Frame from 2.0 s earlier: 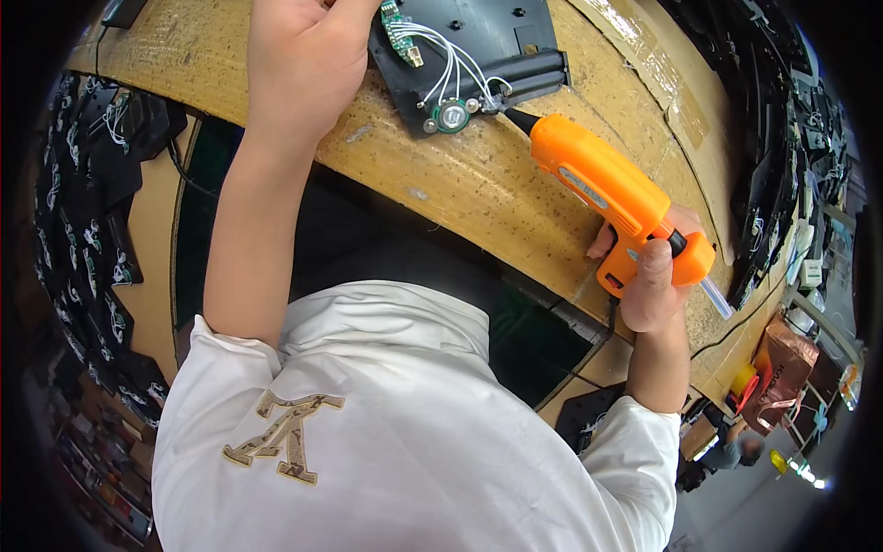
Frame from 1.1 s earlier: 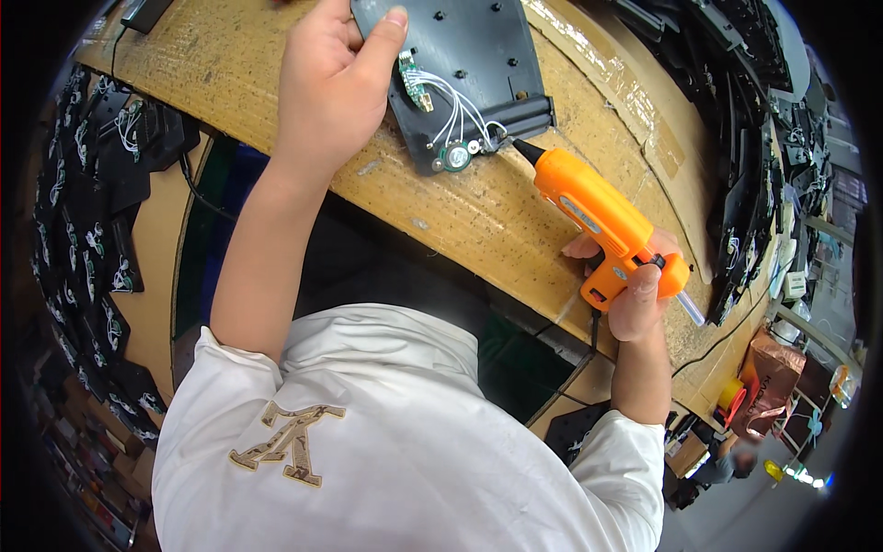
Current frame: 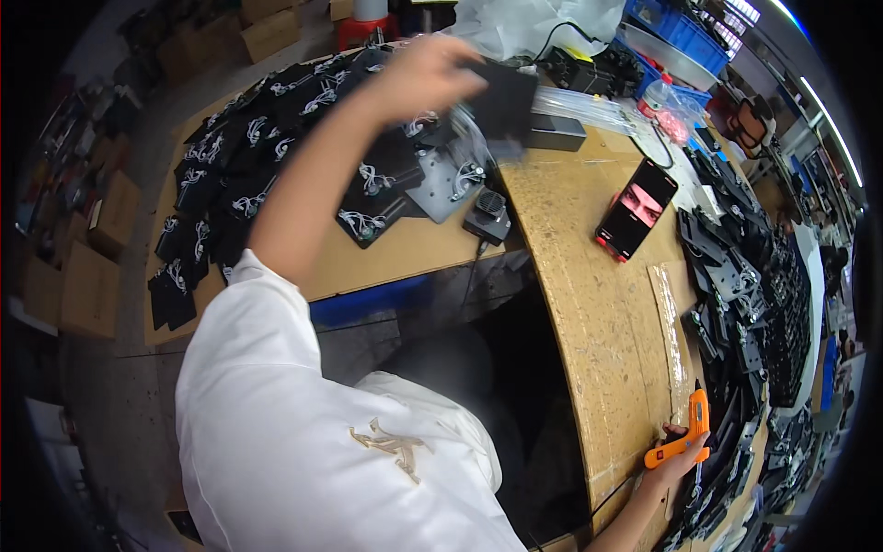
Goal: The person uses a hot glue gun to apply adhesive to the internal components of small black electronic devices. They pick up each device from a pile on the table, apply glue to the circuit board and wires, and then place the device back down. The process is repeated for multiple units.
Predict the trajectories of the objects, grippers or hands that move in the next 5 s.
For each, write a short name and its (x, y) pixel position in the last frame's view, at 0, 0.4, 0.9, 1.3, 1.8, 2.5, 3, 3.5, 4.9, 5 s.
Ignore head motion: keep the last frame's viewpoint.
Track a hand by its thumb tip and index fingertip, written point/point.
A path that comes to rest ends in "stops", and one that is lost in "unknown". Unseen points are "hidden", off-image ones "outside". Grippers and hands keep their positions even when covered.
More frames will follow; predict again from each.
orange hot glue gun: (693, 432) (684, 420) (695, 437) (670, 420) (658, 424) (669, 427) (665, 429) (664, 427) (677, 426) (670, 427)
black plastic panel with circuit board and wires: hidden hidden hidden (742, 353) (737, 359) (589, 372) (596, 366) (596, 362) (598, 352) (594, 353)
left hand: (477, 89)/(477, 71) (242, 111)/(232, 102) (705, 309)/(718, 288) (733, 355)/(749, 354) (721, 372)/(733, 360) (627, 310)/(644, 320) (618, 326)/(637, 306) (593, 254)/(594, 251) (627, 325)/(633, 306) (629, 325)/(636, 310)
right hand: (711, 432)/(689, 424) (700, 424)/(682, 414) (706, 446)/(691, 427) (661, 422)/(654, 427) (651, 438)/(661, 443) (657, 428)/(656, 431) (653, 439)/(652, 430) (654, 434)/(653, 427) (672, 439)/(662, 427) (668, 451)/(652, 436)

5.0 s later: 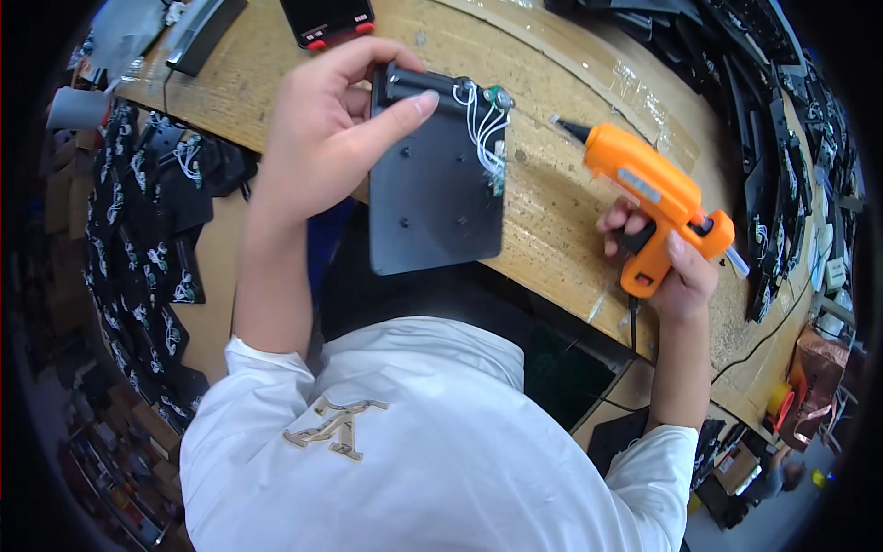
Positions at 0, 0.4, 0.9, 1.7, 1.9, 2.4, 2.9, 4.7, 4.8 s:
orange hot glue gun: (655, 193) (592, 242) (589, 245) (585, 241) (659, 188) (618, 207) (619, 205) (596, 222) (584, 231)
black plastic panel with circuit board and wires: (439, 168) (428, 179) (427, 181) (423, 165) (429, 165) (433, 148) (434, 146) (432, 154) (445, 157)
left hand: (425, 102)/(421, 71) (455, 93)/(465, 66) (445, 95)/(452, 70) (425, 127)/(420, 41) (429, 176)/(381, 21) (406, 132)/(436, 73) (401, 130)/(435, 70) (407, 135)/(430, 75) (418, 140)/(440, 79)
right hand: (676, 241)/(635, 221) (633, 302)/(599, 262) (630, 317)/(606, 274) (615, 297)/(605, 267) (731, 219)/(637, 219) (683, 249)/(597, 222) (680, 238)/(600, 221) (625, 274)/(597, 255) (603, 284)/(611, 265)

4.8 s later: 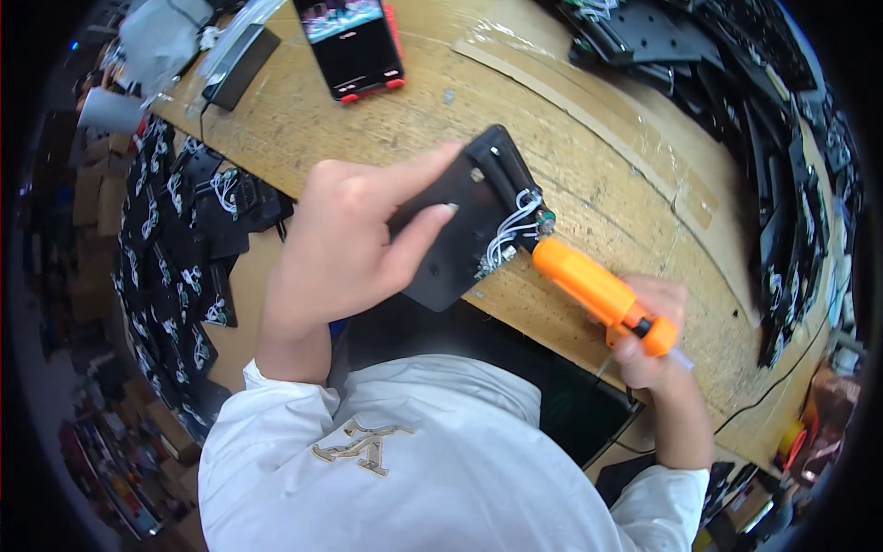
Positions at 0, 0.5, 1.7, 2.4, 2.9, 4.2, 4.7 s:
orange hot glue gun: (596, 290) (696, 223) (689, 208) (706, 215) (697, 219) (666, 251) (687, 249)
black plastic panel with circuit board and wires: (466, 218) (185, 225) hidden hidden hidden hidden hidden
black plastic panel with circuit board and wires: (637, 33) (637, 33) (623, 15) (493, 195) (464, 208) (514, 185) (533, 174)
left hand: (439, 210)/(458, 150) (143, 255)/(128, 227) (578, 74)/(579, 4) (476, 226)/(475, 176) (433, 187)/(410, 125) (494, 184)/(429, 104) (525, 119)/(557, 80)
right hand: (608, 345)/(622, 319) (724, 241)/(683, 223) (722, 222)/(679, 202) (736, 231)/(690, 212) (728, 234)/(680, 212) (728, 283)/(645, 272) (738, 280)/(660, 255)

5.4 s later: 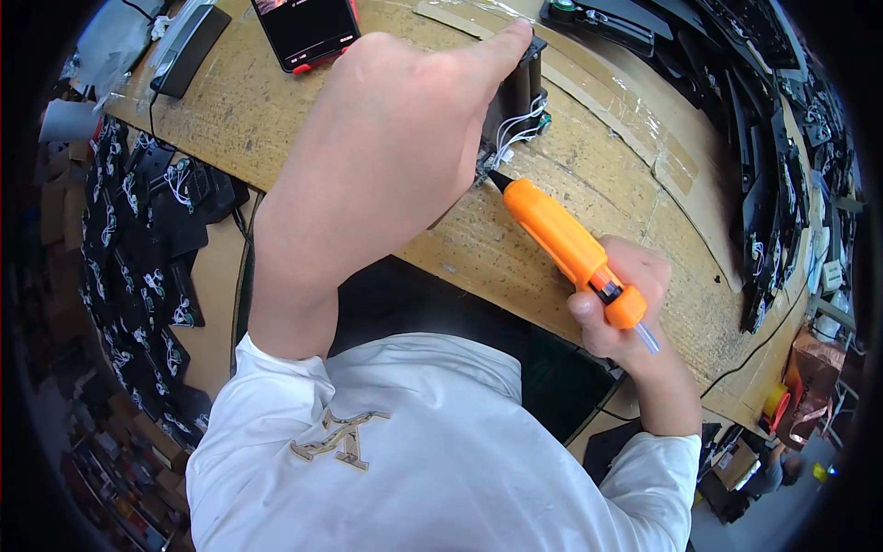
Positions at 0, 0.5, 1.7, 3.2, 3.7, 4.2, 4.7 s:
orange hot glue gun: (563, 241) (562, 243) (650, 203) (603, 223) (604, 223) (602, 221) (610, 218)
black plastic panel with circuit board and wires: (510, 110) (464, 126) (440, 116) (466, 100) (464, 100) (462, 104) (477, 118)
left hand: (487, 96)/(520, 46) (440, 67)/(481, 21) (381, 87)/(392, 52) (370, 83)/(399, 64) (370, 77)/(399, 47) (372, 71)/(402, 53) (407, 41)/(427, 31)
right hand: (548, 300)/(595, 284) (548, 304)/(598, 292) (697, 226)/(627, 219) (653, 275)/(594, 243) (641, 276)/(600, 253) (619, 268)/(604, 256) (648, 267)/(598, 234)

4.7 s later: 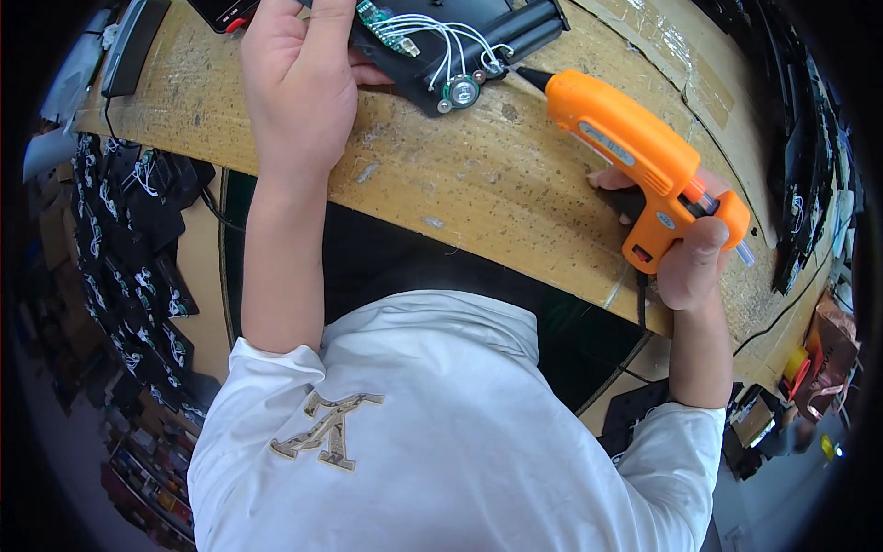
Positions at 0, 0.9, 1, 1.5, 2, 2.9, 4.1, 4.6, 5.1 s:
orange hot glue gun: (637, 152) (628, 146) (626, 149) (630, 147) (639, 141) (705, 97) (704, 88) (702, 87) (699, 100)
black plastic panel with circuit board and wires: (448, 34) (444, 32) (445, 31) (445, 28) (433, 7) (46, 315) hidden hidden hidden
left hand: outside outside outside outside outside (51, 334)/(65, 331) (168, 217)/(149, 210) (184, 431)/(197, 428) (338, 183)/(293, 181)
right hand: (694, 224)/(621, 172) (664, 190)/(622, 172) (667, 199)/(619, 160) (675, 198)/(621, 184) (691, 200)/(624, 153) (745, 110)/(693, 103) (740, 94)/(694, 87) (741, 99)/(693, 87) (733, 107)/(687, 94)

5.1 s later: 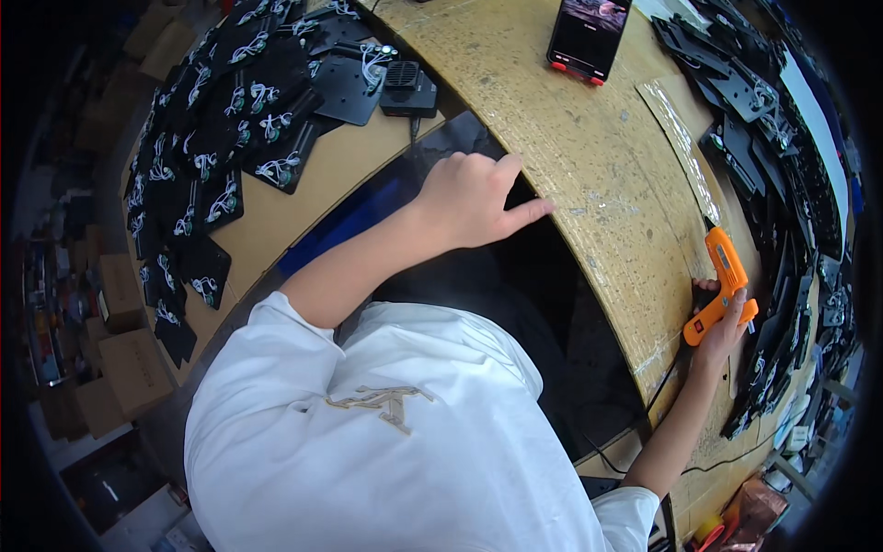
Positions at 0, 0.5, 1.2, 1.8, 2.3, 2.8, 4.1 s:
orange hot glue gun: (726, 279) (725, 275) (747, 280) (744, 271) (730, 277) stops
left hand: (541, 202)/(507, 176) (520, 195)/(501, 212) (314, 317)/(314, 319) (318, 313)/(317, 317) (341, 322)/(333, 319) (236, 173)/(241, 154) (243, 114)/(243, 93)
right hand: (743, 286)/(720, 275) (742, 287)/(719, 276) (759, 291)/(742, 268) (762, 290)/(737, 270) (748, 292)/(727, 276) (743, 292)/(726, 274) (736, 292)/(720, 280)

